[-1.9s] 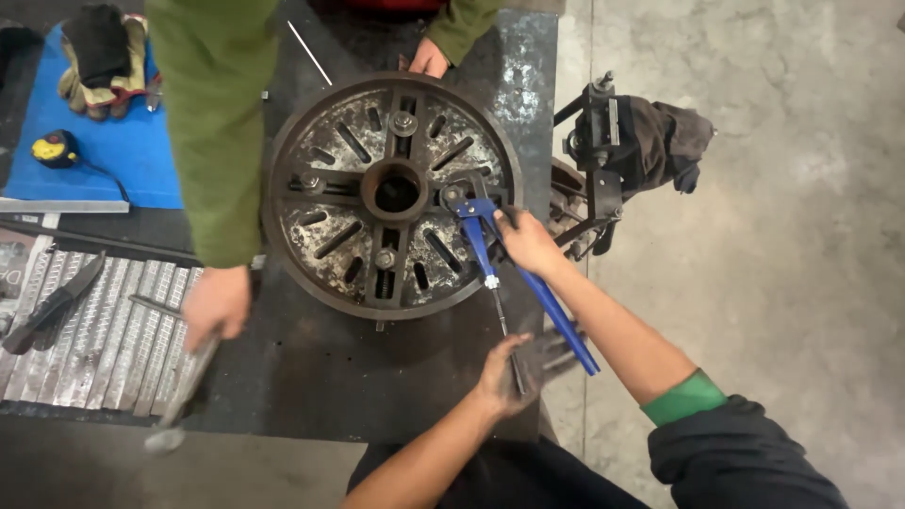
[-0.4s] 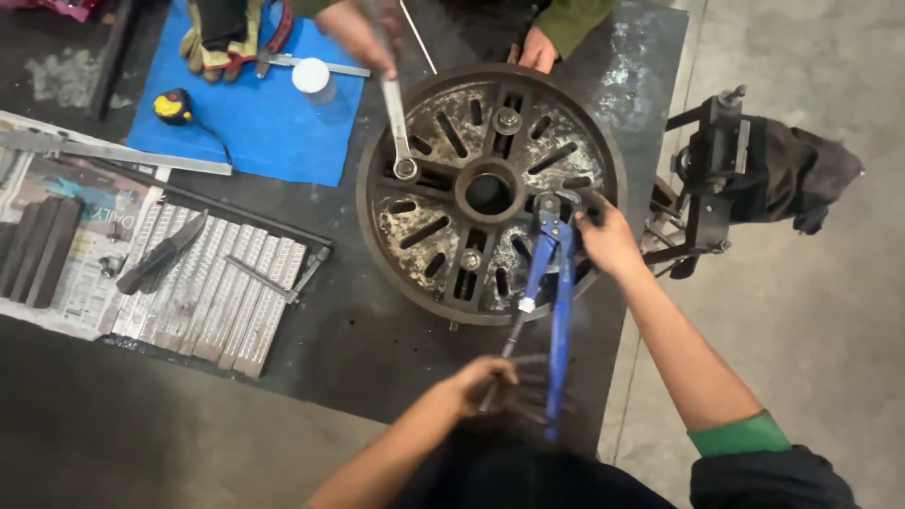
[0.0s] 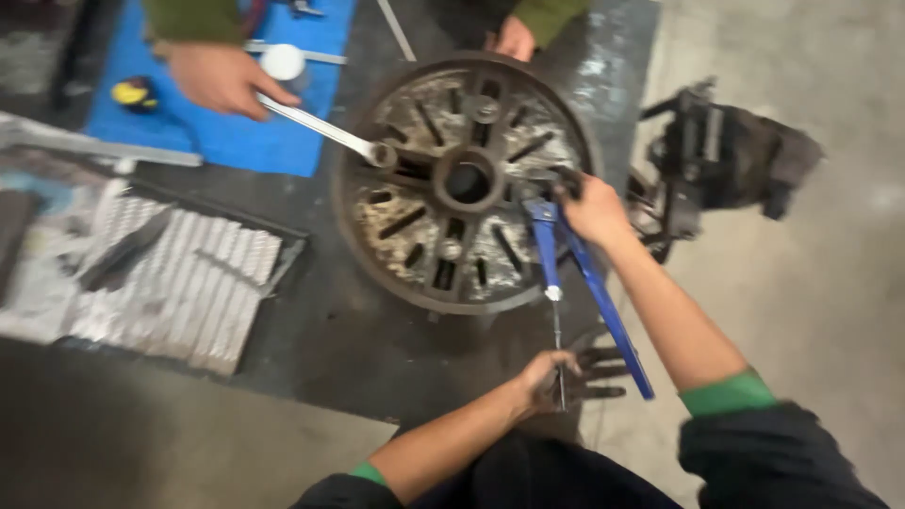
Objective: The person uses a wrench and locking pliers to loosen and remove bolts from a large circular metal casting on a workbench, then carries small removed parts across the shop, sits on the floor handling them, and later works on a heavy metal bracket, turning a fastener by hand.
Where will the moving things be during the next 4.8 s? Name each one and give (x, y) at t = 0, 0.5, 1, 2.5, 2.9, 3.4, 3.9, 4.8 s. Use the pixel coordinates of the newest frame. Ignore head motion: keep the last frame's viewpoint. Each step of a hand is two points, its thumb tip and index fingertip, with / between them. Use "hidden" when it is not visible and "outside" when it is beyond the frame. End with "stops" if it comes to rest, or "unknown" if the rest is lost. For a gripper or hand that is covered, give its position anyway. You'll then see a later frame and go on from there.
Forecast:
blue pipe wrench: (570, 283) (576, 274) (534, 277) (422, 353) (398, 390) (423, 373) (433, 371) (438, 353)
hex bolt with wide washer: (532, 194) (516, 196) (510, 190) (509, 180) (518, 176) (499, 192) (511, 181) (522, 179)
left hand: (575, 368)/(600, 363) (600, 339)/(643, 323) (535, 339)/(572, 356) (413, 400)/(399, 379) (372, 416)/(349, 388) (394, 394)/(385, 371) (390, 411)/(394, 371) (406, 377)/(406, 345)
right hand: (559, 188)/(565, 175) (538, 187)/(542, 167) (532, 193)/(545, 171) (545, 226)/(559, 181) (514, 200)/(520, 163) (495, 213)/(510, 176) (505, 197)/(534, 163) (462, 243)/(466, 214)

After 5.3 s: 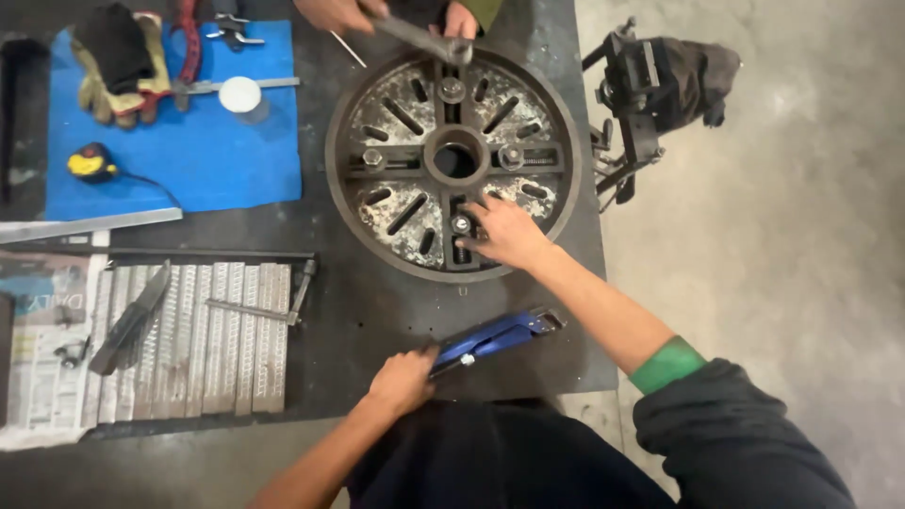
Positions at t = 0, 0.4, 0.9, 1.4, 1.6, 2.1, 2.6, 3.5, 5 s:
blue pipe wrench: (470, 348) (467, 351) (467, 351) (467, 351) (467, 351) (467, 351) (462, 349) (448, 301) (535, 240)
shiny hex bolt: (461, 223) (461, 217) (467, 229) (466, 234) (464, 236) (469, 231) (431, 203) stops
left hand: (425, 382)/(432, 355) (455, 329)/(434, 313) (459, 248)/(450, 225) (457, 249)/(445, 229) (451, 248)/(440, 231) (458, 256)/(453, 233) (418, 391)/(417, 346) (425, 328)/(408, 351) (563, 318)/(498, 280)
right hand: (461, 246)/(466, 205) (465, 242)/(471, 209) (468, 254)/(473, 220) (472, 251)/(473, 224) (478, 253)/(477, 222) (485, 243)/(479, 219) (539, 329)/(553, 307) (456, 311)/(457, 304) (531, 223)/(542, 206)

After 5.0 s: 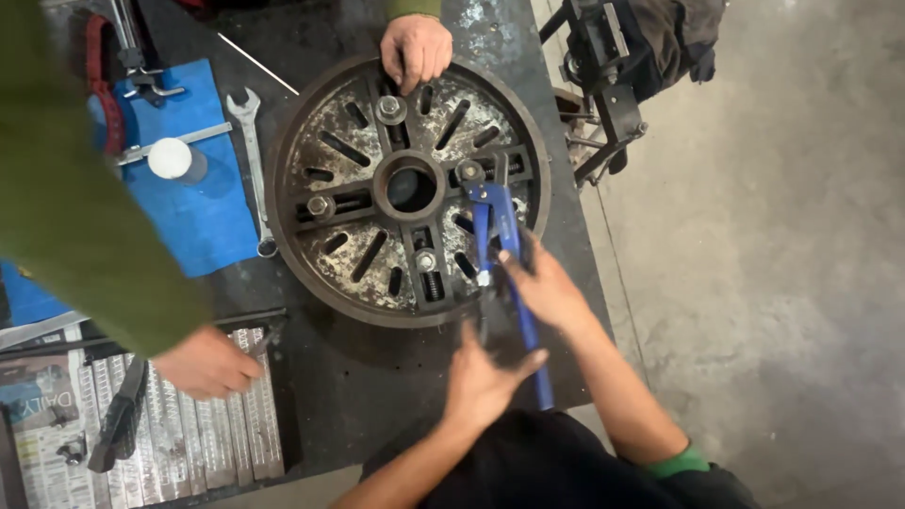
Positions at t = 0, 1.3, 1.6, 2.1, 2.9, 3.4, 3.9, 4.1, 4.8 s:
blue pipe wrench: (505, 276) (574, 300) (567, 306) (565, 311) (567, 301) (564, 303) (559, 298) (553, 293) (445, 322)
hex bolt with wide washer: (470, 173) (464, 109) (467, 109) (468, 111) stops
shiny hex bolt: (426, 260) (426, 260) (426, 260) (426, 260) (405, 192) (408, 192) (414, 198) (416, 192) (442, 215)
left hand: (543, 357)/(477, 315) (460, 136)/(444, 101) (449, 134)/(473, 109) (423, 115)/(452, 107) (397, 222)/(397, 172) (413, 219)/(398, 182) (412, 204)/(405, 181) (417, 222)/(405, 181) (418, 340)/(404, 301)
right hand: (501, 254)/(516, 227) (592, 290)/(581, 277) (586, 295)/(574, 285) (587, 298)/(579, 287) (586, 289)/(581, 276) (581, 292)/(576, 279) (575, 286)/(571, 270) (563, 283)/(559, 260) (454, 340)/(446, 298)

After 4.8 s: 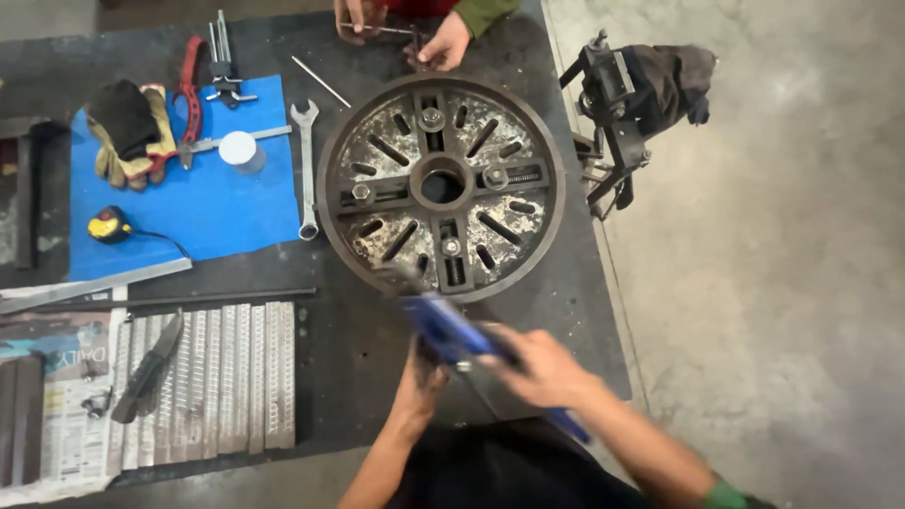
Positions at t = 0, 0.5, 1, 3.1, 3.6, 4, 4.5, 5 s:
blue pipe wrench: (474, 346) (354, 371) (377, 350) hidden hidden hidden (370, 351) (370, 351)
left hand: (447, 365)/(433, 328) (350, 348)/(347, 348) (395, 350)/(356, 343) unknown
right hand: (483, 361)/(475, 322) (469, 392)/(477, 373) (595, 329)/(598, 330) (554, 73)/(572, 19) (554, 123)/(514, 81) (542, 123)/(501, 87) (540, 123)/(492, 100) (526, 119)/(494, 93)

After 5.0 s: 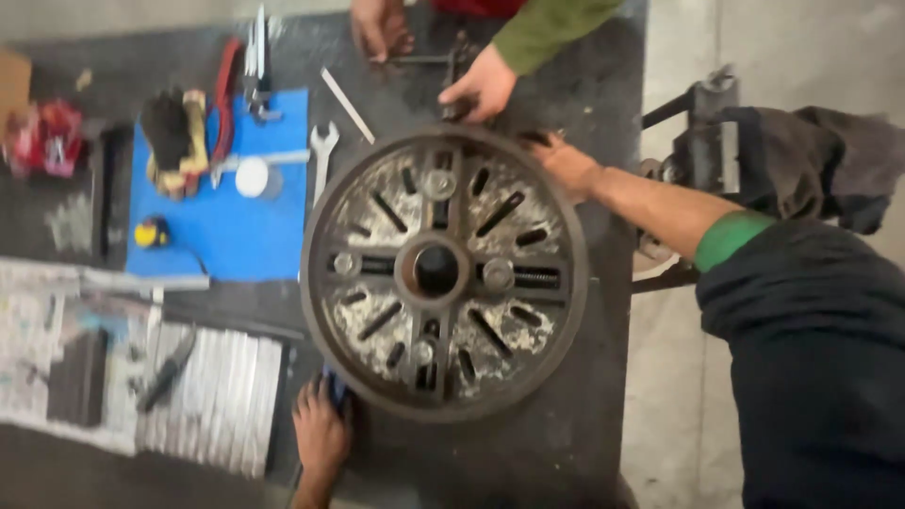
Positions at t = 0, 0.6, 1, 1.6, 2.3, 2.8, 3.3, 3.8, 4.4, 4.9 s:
small cylindrical metal socket: hidden hidden (609, 198) (657, 498) (472, 431) (463, 405) (455, 421) (446, 438) (431, 457) (432, 471)
left hand: (348, 400)/(323, 374) (362, 398)/(340, 372) (363, 416)/(340, 399) (396, 391)/(429, 367) (397, 376)/(431, 354) (443, 430)/(440, 402) (447, 418)/(438, 398) (439, 448)/(433, 420) (433, 484)/(425, 448) (424, 500)/(425, 461)
right hand: (554, 189)/(518, 158) (585, 188)/(569, 149) (600, 213)/(618, 181) (637, 501)/(656, 476) (460, 439)/(468, 424) (456, 408)/(461, 403) (461, 431)/(474, 407) (451, 450)/(463, 424) (444, 463)/(446, 450) (449, 482)/(452, 470)

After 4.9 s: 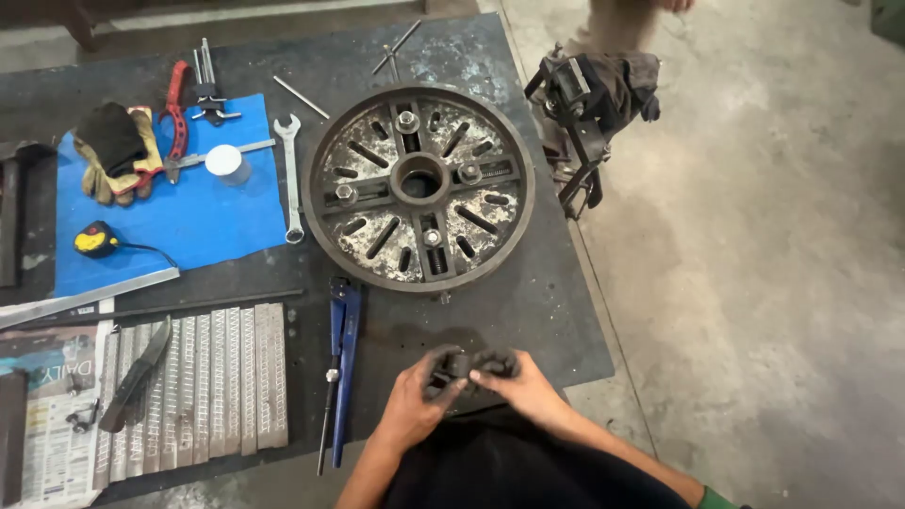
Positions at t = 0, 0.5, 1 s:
small cylindrical metal socket: (458, 366) (463, 356) (506, 357)
left hand: (463, 381)/(452, 349) (460, 362)/(465, 347) (484, 349)/(488, 342)
right hand: (475, 375)/(472, 369) (473, 371)/(474, 354) (509, 373)/(518, 355)

